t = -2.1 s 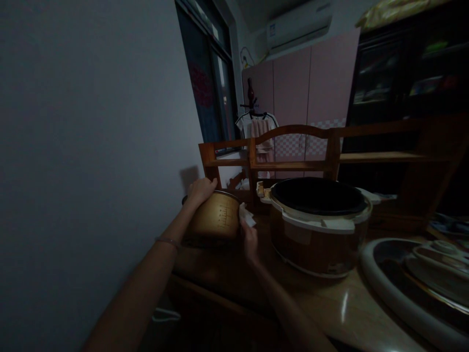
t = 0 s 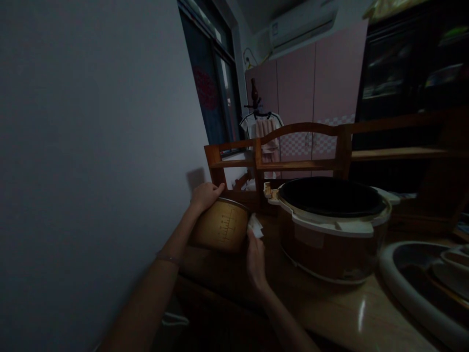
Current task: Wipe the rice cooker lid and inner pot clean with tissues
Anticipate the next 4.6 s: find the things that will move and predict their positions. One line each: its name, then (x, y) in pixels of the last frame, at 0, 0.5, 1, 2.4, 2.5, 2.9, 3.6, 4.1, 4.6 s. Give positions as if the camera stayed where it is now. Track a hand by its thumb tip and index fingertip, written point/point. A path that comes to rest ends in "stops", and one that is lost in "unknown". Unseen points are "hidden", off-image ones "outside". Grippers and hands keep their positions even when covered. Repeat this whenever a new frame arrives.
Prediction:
white tissue: (255, 227) (244, 220) (235, 221) (239, 217) (240, 219) (241, 225) (234, 241) (233, 221) (222, 242)
left hand: (224, 184)/(219, 196) (225, 184)/(219, 195) (226, 182)/(219, 193) (223, 182)/(215, 191) (223, 182)/(215, 191) (223, 182)/(216, 191) (216, 182)/(208, 191) stops
right hand: (251, 231)/(242, 233) (240, 232)/(233, 227) (231, 240)/(228, 218) (237, 232)/(231, 214) (238, 236)/(231, 217) (241, 246)/(234, 226) (239, 266)/(228, 243) (231, 240)/(225, 219) (234, 264)/(216, 243)

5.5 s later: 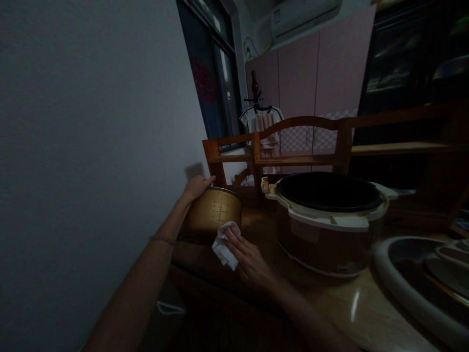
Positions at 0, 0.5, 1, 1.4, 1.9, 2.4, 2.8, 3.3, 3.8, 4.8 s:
golden inner pot: (212, 214) (208, 212) (209, 214) (208, 217) (206, 219) (202, 229) (203, 224) (218, 232) (223, 231) (220, 219)
white tissue: (226, 243) (233, 240) (239, 241) (246, 229) (227, 245) (225, 248) (244, 227) (255, 222) (259, 220) (245, 228)
left hand: (215, 177)/(209, 189) (210, 176)/(207, 187) (209, 176)/(205, 188) (210, 178)/(203, 191) (210, 179)/(203, 193) (233, 194)/(219, 202) (215, 189)/(205, 201) (218, 195)/(207, 210) (236, 195)/(223, 210) (233, 182)/(231, 186)
right hand: (238, 262)/(223, 241) (242, 259)/(231, 237) (244, 255)/(234, 236) (252, 246)/(246, 223) (235, 264)/(225, 239) (235, 268)/(225, 242) (249, 245)/(246, 221) (259, 242)/(257, 215) (263, 238)/(262, 215) (251, 249)/(244, 225)

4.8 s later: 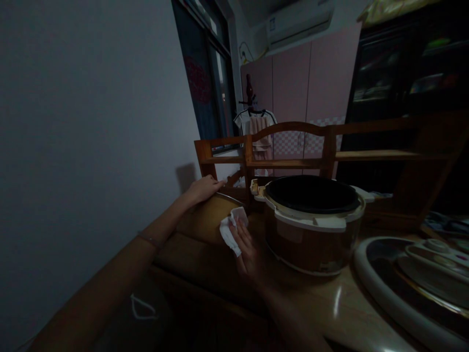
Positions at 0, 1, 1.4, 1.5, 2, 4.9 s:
white tissue: (232, 230) (219, 212) (227, 213) (229, 212) (233, 219) (243, 235)
left hand: (224, 184)/(222, 187) (212, 190)/(220, 187) (232, 187)/(219, 196) (233, 187)/(219, 196) (224, 187)/(213, 196) (208, 178)/(202, 186)
right hand: (238, 250)/(232, 226) (220, 235)/(212, 214) (232, 235)/(221, 216) (233, 235)/(222, 216) (240, 239)/(230, 221) (244, 227)/(238, 230)

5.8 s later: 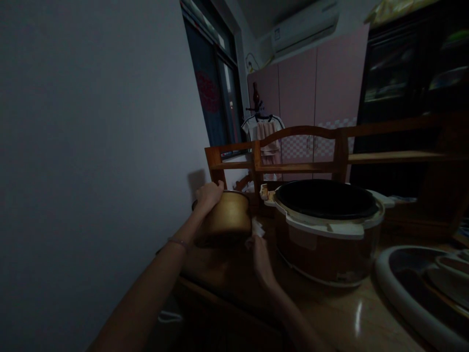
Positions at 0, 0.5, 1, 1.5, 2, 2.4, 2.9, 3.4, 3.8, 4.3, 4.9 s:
golden inner pot: (224, 219) (219, 218) (224, 216) (220, 218) (217, 220) (214, 220) (205, 230) (200, 230) (201, 230) (204, 230) (211, 226)
white tissue: (256, 230) (239, 222) (220, 236) (229, 244) (236, 245) (241, 250) (225, 202) (210, 205) (208, 207) (217, 211) (239, 225)
left hand: (220, 182)/(214, 190) (219, 182)/(213, 191) (222, 182)/(216, 191) (219, 184)/(215, 191) (211, 189)/(211, 189) (205, 193)/(207, 190) (201, 192)/(199, 204) (189, 192)/(191, 208) (197, 188)/(199, 197) (215, 192)/(213, 203) (219, 190)/(214, 203)
right hand: (254, 233)/(244, 235) (233, 245)/(233, 220) (225, 262)/(216, 233) (236, 266)/(224, 243) (242, 263)/(232, 243) (242, 257)/(234, 258) (233, 218)/(222, 205) (216, 206)/(209, 212) (212, 214)/(207, 217) (219, 228)/(212, 212) (243, 242)/(236, 223)

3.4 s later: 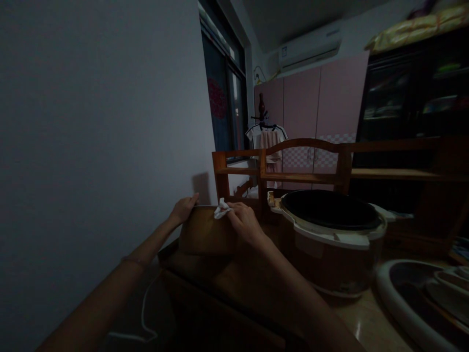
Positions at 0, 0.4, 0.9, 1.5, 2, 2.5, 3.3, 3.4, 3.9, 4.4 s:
golden inner pot: (209, 232) (210, 232) (213, 232) (218, 229) (216, 229) (218, 233) (218, 233) (217, 233) (220, 236) (221, 229)
white tissue: (221, 208) (219, 210) (227, 214) (246, 229) (254, 227) (257, 225) (249, 229) (250, 230) (247, 237) (250, 229)
left hand: (198, 194)/(198, 210) (208, 191)/(208, 199) (225, 196)/(221, 206) (228, 194)/(221, 207) (223, 192)/(215, 207) (215, 190)/(208, 204) (225, 196)/(226, 202) (226, 197)/(229, 204) (244, 199)/(234, 208) (241, 194)/(231, 203)
right hand: (227, 209)/(220, 214) (223, 217)/(218, 219) (229, 231)/(223, 215) (249, 246)/(244, 227) (259, 241)/(257, 222) (260, 239)/(258, 221) (253, 245)/(250, 226) (254, 246)/(250, 225) (250, 255)/(246, 233) (254, 250)/(248, 228)

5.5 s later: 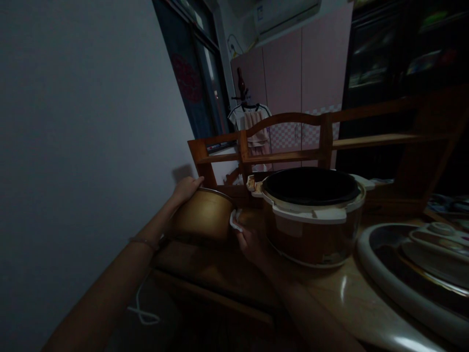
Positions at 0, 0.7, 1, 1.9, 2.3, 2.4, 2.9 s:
white tissue: (236, 221) (236, 231) (234, 231) (227, 228) (227, 232) (227, 231) (224, 235)
left hand: (203, 178)/(201, 188) (203, 176)/(198, 185) (200, 176)/(195, 185) (193, 178)/(190, 187) (205, 177)/(199, 185) (206, 177)/(201, 185) (217, 176)/(211, 182)
right hand: (239, 232)/(231, 221) (238, 234)/(235, 242) (237, 233)/(234, 242) (230, 243)/(223, 226) (228, 248)/(223, 227) (228, 248)/(223, 227) (225, 256)/(219, 233)

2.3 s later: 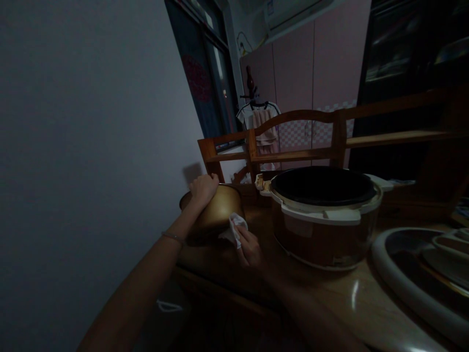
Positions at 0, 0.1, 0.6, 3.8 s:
left hand: (214, 175)/(208, 183) (215, 175)/(210, 183) (225, 174)/(220, 181) (216, 176)/(209, 186)

